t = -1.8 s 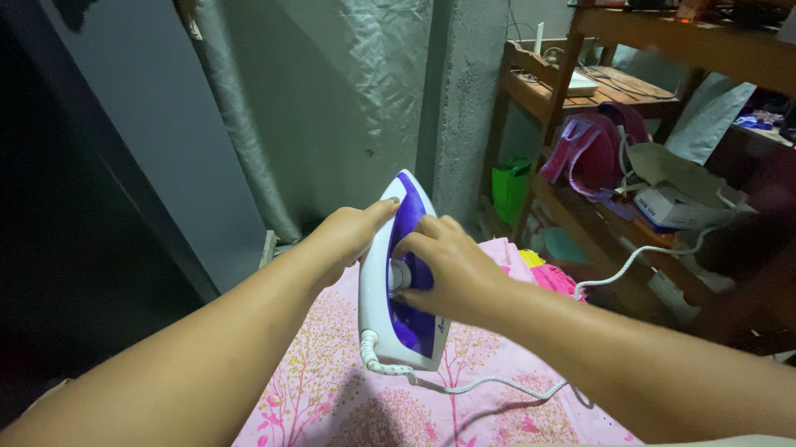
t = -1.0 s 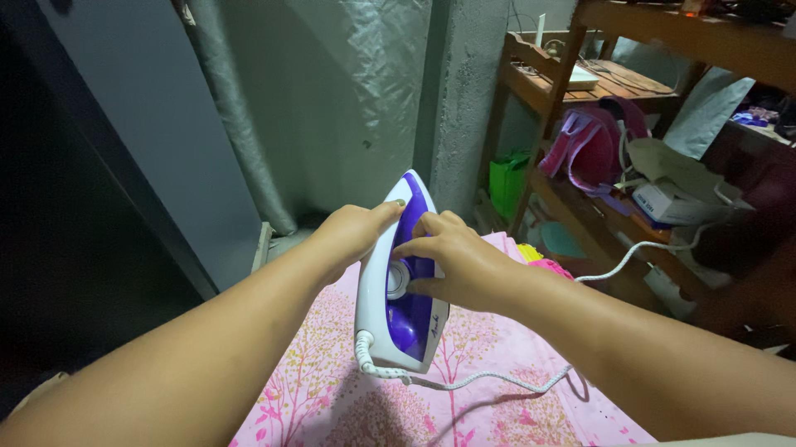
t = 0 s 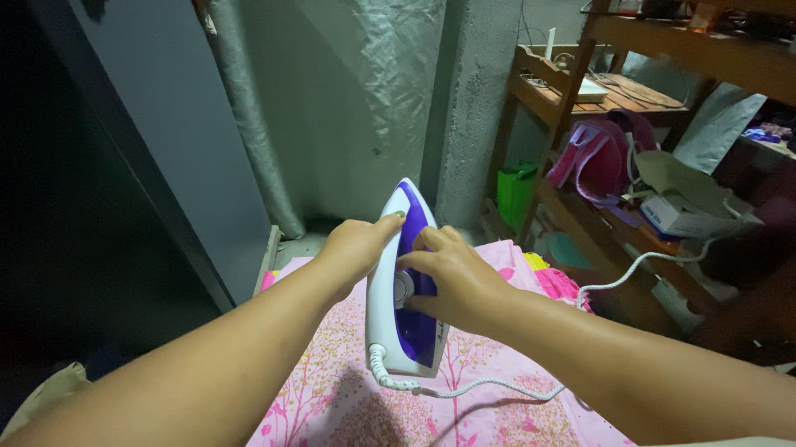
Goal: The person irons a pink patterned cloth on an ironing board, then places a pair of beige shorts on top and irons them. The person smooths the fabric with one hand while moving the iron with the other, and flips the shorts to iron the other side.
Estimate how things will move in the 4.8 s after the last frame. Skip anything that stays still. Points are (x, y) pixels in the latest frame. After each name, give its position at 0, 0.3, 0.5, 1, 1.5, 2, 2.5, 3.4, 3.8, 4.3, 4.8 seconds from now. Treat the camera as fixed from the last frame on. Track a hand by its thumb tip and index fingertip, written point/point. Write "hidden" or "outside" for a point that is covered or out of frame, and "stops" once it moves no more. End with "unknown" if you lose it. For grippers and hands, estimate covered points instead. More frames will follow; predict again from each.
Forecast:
white and purple iron: (405, 283) (407, 281) (411, 280) (433, 308) (376, 389) outside outside (271, 427) (303, 396) (321, 385) (309, 362)
left hand: (399, 219)/(394, 250) (398, 219)/(393, 249) (400, 222)/(394, 252) (396, 262)/(392, 282) outside/(239, 416) outside outside outside/(217, 436) outside outside/(256, 421) outside/(254, 405)
right hand: (414, 309)/(398, 271) (409, 307)/(405, 269) (414, 278)/(405, 259) (429, 303)/(429, 286) (382, 384)/(357, 332) (276, 446)/(262, 400) outside/(249, 408) (264, 407)/(261, 363) (300, 368)/(300, 331) (307, 363)/(310, 327) (298, 340)/(304, 306)

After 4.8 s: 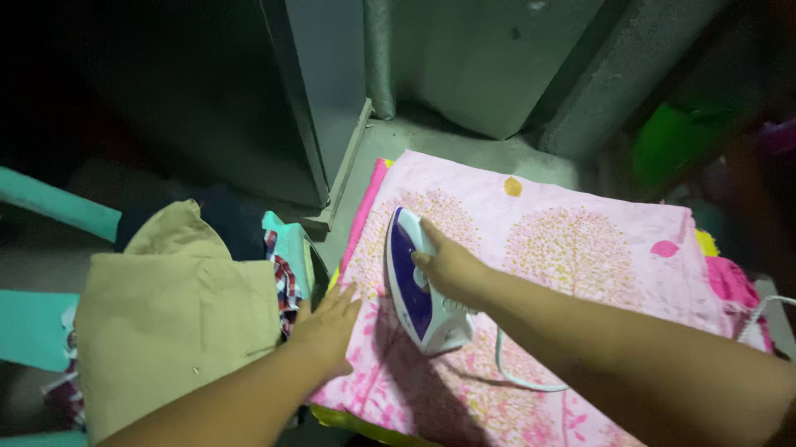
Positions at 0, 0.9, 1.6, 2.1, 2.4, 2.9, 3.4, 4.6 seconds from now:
white and purple iron: (420, 282) (403, 211) (461, 237) (499, 228) (532, 264) (555, 267) (582, 257) (736, 271)
left hand: (345, 375)/(356, 300) (353, 369)/(352, 294) (344, 376)/(363, 277) (367, 342)/(381, 258) (363, 343)/(397, 252) (366, 341)/(399, 251) (365, 340)/(399, 250) (562, 393)/(595, 326)
right hand: (416, 258)/(426, 221) (404, 187)/(428, 164) (463, 208)/(477, 180) (503, 197)/(521, 169) (538, 247)/(549, 213) (564, 245)/(572, 214) (593, 230)/(601, 203) (746, 253)/(776, 207)

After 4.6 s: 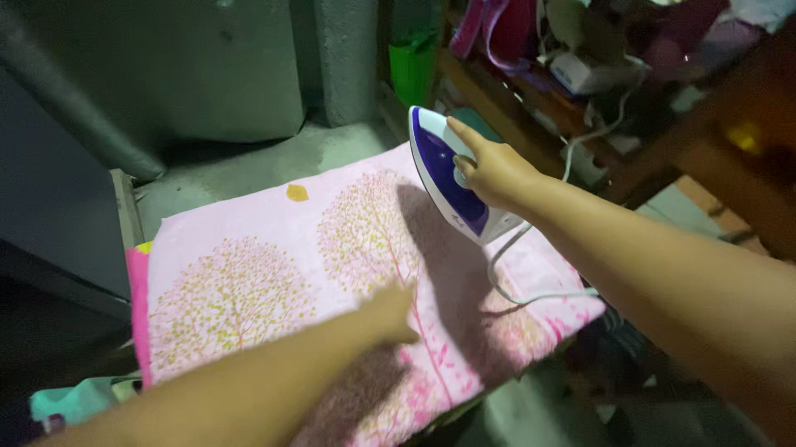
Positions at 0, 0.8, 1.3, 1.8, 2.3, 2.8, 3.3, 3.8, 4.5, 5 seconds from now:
white and purple iron: (458, 178) (468, 253) (444, 224) (425, 191) (459, 184) (484, 186) (451, 227) (392, 223) (375, 298) (343, 381)
left hand: (423, 345)/(418, 271) (393, 331)/(352, 267) (400, 345)/(355, 273) (402, 344)/(356, 270) (400, 344)/(355, 272) (399, 344)/(354, 272) (354, 339)/(302, 285) (324, 394)/(270, 321) (301, 433)/(251, 351) outside/(217, 386)
right hand: (453, 162)/(450, 115) (467, 234)/(462, 201) (440, 201)/(435, 177) (413, 164)/(414, 135) (454, 160)/(454, 133) (481, 165)/(481, 137) (449, 215)/(437, 178) (388, 200)/(388, 165) (365, 277)/(359, 237) (344, 374)/(316, 328)

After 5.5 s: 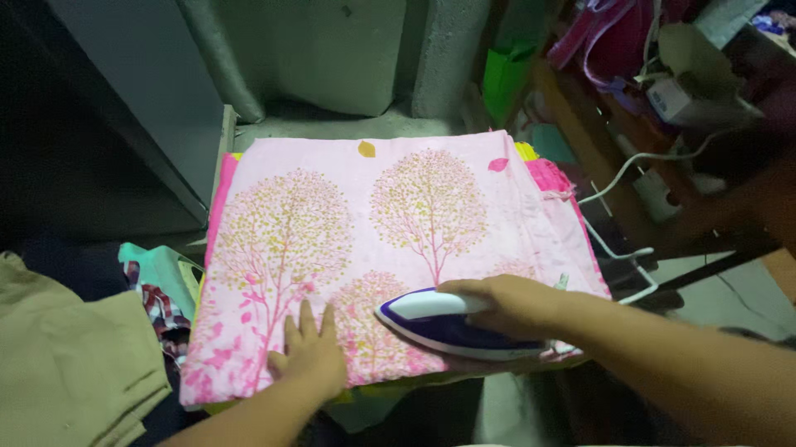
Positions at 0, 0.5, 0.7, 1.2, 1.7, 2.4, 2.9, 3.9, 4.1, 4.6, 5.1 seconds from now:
white and purple iron: (460, 323) (527, 350) (541, 344) (519, 347) (370, 373) (258, 376) (252, 331) (265, 255) (271, 238) (300, 192) (319, 183)
left hand: (339, 349)/(328, 304) (351, 351)/(327, 303) (343, 349)/(320, 299) (313, 379)/(287, 310) (251, 378)/(239, 323) (228, 384)/(216, 405) (223, 397)/(210, 398) (232, 386)/(227, 298) (235, 385)/(229, 297) (238, 385)/(234, 298) (239, 363)/(214, 310)
right hand: (472, 325)/(434, 291) (549, 362)/(505, 325) (561, 355)/(520, 316) (543, 357)/(499, 319) (374, 369)/(355, 346) (261, 382)/(242, 339) (254, 327)/(238, 288) (252, 231)/(250, 205) (253, 216)/(252, 187) (284, 162)/(295, 154) (316, 165)/(324, 174)

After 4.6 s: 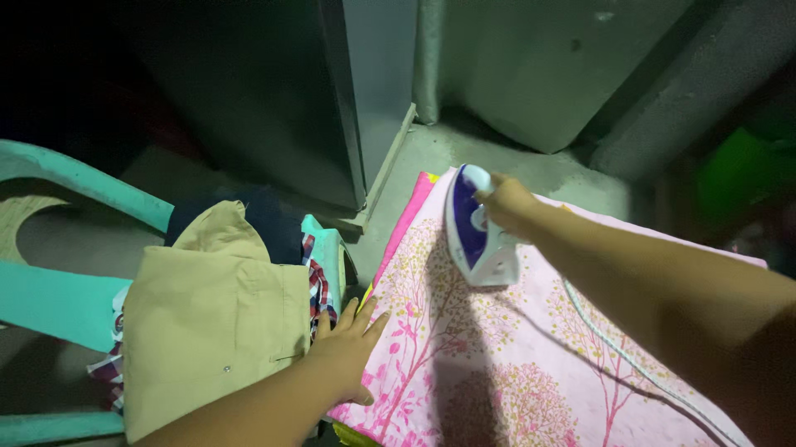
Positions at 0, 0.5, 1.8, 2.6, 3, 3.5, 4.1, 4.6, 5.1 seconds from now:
white and purple iron: (476, 227) (526, 246) (532, 236) outside outside outside outside outside outside
beige skirt-front shorts: (218, 323) (218, 323) (245, 199) (658, 346) (607, 361) (549, 345) (580, 363) (549, 348) (569, 354)
left hand: (363, 408)/(383, 314) (370, 385)/(362, 317) (154, 140)/(158, 129) outside (595, 189)/(580, 199) (438, 306)/(433, 320) (552, 327)/(557, 277) outside outside
right hand: (476, 194)/(485, 185) (535, 228)/(533, 235) (541, 251)/(563, 245) outside outside outside outside outside outside

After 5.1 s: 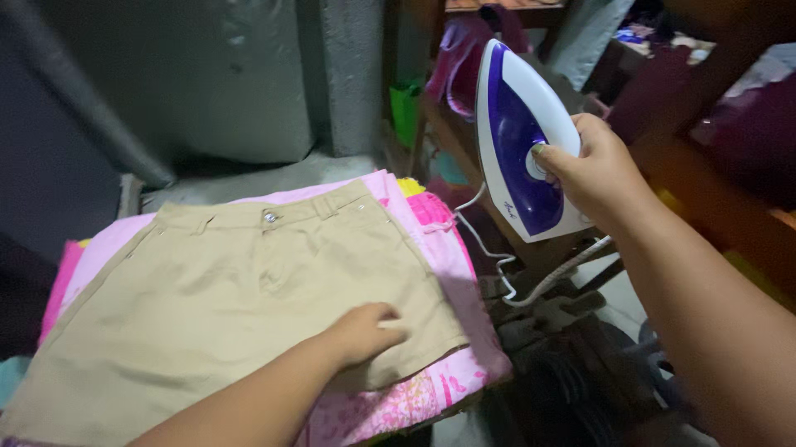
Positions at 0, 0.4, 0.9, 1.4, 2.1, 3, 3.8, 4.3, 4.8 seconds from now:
white and purple iron: (530, 144) (494, 159) (464, 172) (443, 182) (426, 210) (427, 224) (430, 223) (411, 235) (414, 271)
beige skirt-front shorts: (255, 310) (254, 314) (262, 317) (261, 313) (256, 314) (260, 311) (259, 316) (265, 325) (285, 328)
left hand: (403, 337)/(391, 318) (326, 381)/(326, 371) (285, 418)/(308, 359) (230, 302)/(247, 290) (297, 358)/(305, 359) (264, 374)/(273, 368) (262, 417)/(243, 435) (82, 395)/(33, 394) (97, 319)/(82, 324)
right hand: (538, 151)/(551, 137) (499, 165)/(514, 149) (468, 175)/(478, 164) (448, 184)/(455, 173) (431, 210)/(438, 199) (432, 224)/(438, 214) (431, 220)/(438, 213) (410, 231)/(419, 223) (408, 254)/(428, 243)

